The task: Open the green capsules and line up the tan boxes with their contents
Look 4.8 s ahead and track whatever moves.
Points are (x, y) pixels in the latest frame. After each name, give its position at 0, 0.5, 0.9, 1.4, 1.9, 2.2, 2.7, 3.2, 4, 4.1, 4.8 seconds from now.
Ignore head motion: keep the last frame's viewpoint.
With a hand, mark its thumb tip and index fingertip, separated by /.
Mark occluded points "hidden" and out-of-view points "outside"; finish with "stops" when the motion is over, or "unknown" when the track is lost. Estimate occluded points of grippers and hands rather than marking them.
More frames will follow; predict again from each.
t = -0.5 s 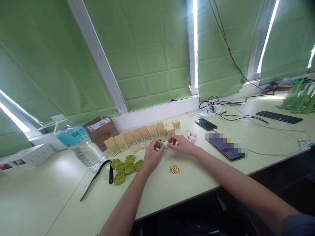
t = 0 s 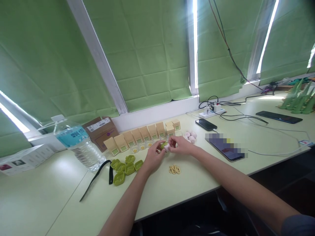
right hand: (170, 149)/(170, 146) (167, 146)/(168, 146) (164, 144)/(162, 144) (165, 143)/(162, 147) (166, 144)/(166, 150) (166, 146)/(164, 148) (168, 149)/(163, 147) (167, 148)/(162, 146) (166, 147)/(167, 144) (165, 149)/(166, 144) (167, 146)/(165, 142)

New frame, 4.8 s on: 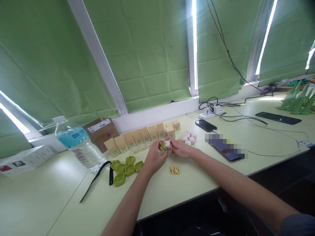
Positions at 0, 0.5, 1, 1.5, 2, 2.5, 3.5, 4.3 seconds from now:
pale pink round tablet: (167, 144) (169, 138) (182, 132) (197, 139) (200, 140) stops
left hand: (167, 150)/(164, 142) (166, 150)/(162, 143) (166, 150)/(162, 143) (167, 151)/(163, 144) (167, 151)/(164, 145) (168, 153)/(164, 144) (164, 148)/(166, 144) (162, 148)/(163, 150)
right hand: (167, 147)/(165, 143) (170, 142)/(169, 137) (180, 134)/(182, 132) (201, 142)/(194, 140) (209, 142)/(198, 140) (194, 136)/(190, 135) (165, 142)/(164, 144) (164, 145)/(163, 144)

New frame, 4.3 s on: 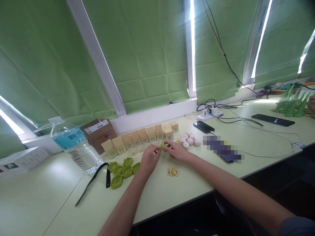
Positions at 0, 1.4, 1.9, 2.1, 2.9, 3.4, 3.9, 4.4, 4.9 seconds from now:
small yellow clip: hidden hidden hidden hidden (163, 153) (164, 158) (164, 161) (167, 169) (169, 170)
left hand: (161, 149)/(161, 152) (162, 152)/(162, 143) (165, 154)/(166, 144) (165, 154)/(166, 144) (161, 154)/(162, 143) stops
right hand: (162, 147)/(162, 145) (163, 148)/(164, 148) (165, 150)/(165, 151) (166, 150)/(167, 150) (165, 154)/(167, 154) (165, 162)/(168, 160) (166, 162)/(164, 163) (168, 169)/(167, 168) (163, 145)/(168, 157)

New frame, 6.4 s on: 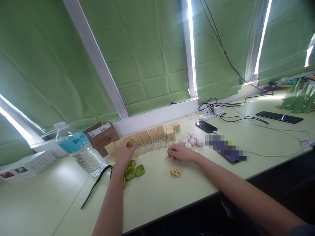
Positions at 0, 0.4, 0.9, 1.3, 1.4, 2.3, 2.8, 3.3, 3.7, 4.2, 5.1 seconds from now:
green plastic capsule cup: (131, 144) (122, 153) (124, 162) (126, 162) (126, 162) (126, 162) (126, 162) (126, 162) (126, 162) (126, 162) hidden
left hand: (135, 144)/(133, 144) (128, 153)/(125, 153) (128, 159)/(125, 165) (157, 150)/(157, 152) (167, 155)/(166, 155) (168, 159)/(170, 158) (164, 155)/(166, 157) (165, 154)/(167, 156) (162, 153)/(163, 158) (165, 158)/(167, 159) (155, 166)/(159, 164)
right hand: (167, 152)/(171, 159) (167, 154)/(171, 160) (167, 145)/(169, 152) (170, 142)/(168, 147) (170, 143)/(168, 147) (171, 143)/(169, 145) (171, 142)/(169, 145) (172, 140)/(171, 144) (169, 143)/(169, 148) stops

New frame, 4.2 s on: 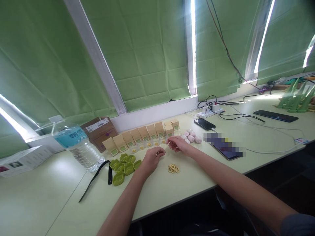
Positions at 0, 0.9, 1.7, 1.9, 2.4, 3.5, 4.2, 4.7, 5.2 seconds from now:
small tan cardboard box: (169, 130) (169, 130) (169, 130) (169, 130) (169, 130) (168, 131) (159, 149) (160, 150) (157, 152)
left hand: (163, 153)/(165, 154) (153, 161)/(158, 159) (161, 146)/(164, 143) (161, 140)/(161, 138) (158, 142)/(157, 141) (156, 140)/(161, 145) (153, 139)/(158, 138) (160, 142)/(159, 138) (153, 140)/(157, 140)
right hand: (168, 139)/(168, 144) (168, 139)/(168, 144) (167, 140)/(167, 146) (167, 143)/(166, 149) (167, 149)/(167, 152) (163, 132)/(167, 126) (162, 144)/(161, 138) (164, 144)/(163, 141) (161, 149)/(159, 143)

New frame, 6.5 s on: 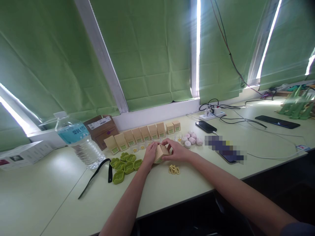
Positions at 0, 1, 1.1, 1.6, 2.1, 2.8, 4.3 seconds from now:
left hand: (158, 143)/(160, 145) (151, 141)/(155, 143) stops
right hand: (162, 160)/(162, 146) (171, 139)/(169, 151) (166, 144)/(168, 151) (164, 153)/(161, 148) (168, 149)/(163, 152) (165, 153)/(160, 152) (170, 137)/(170, 137)

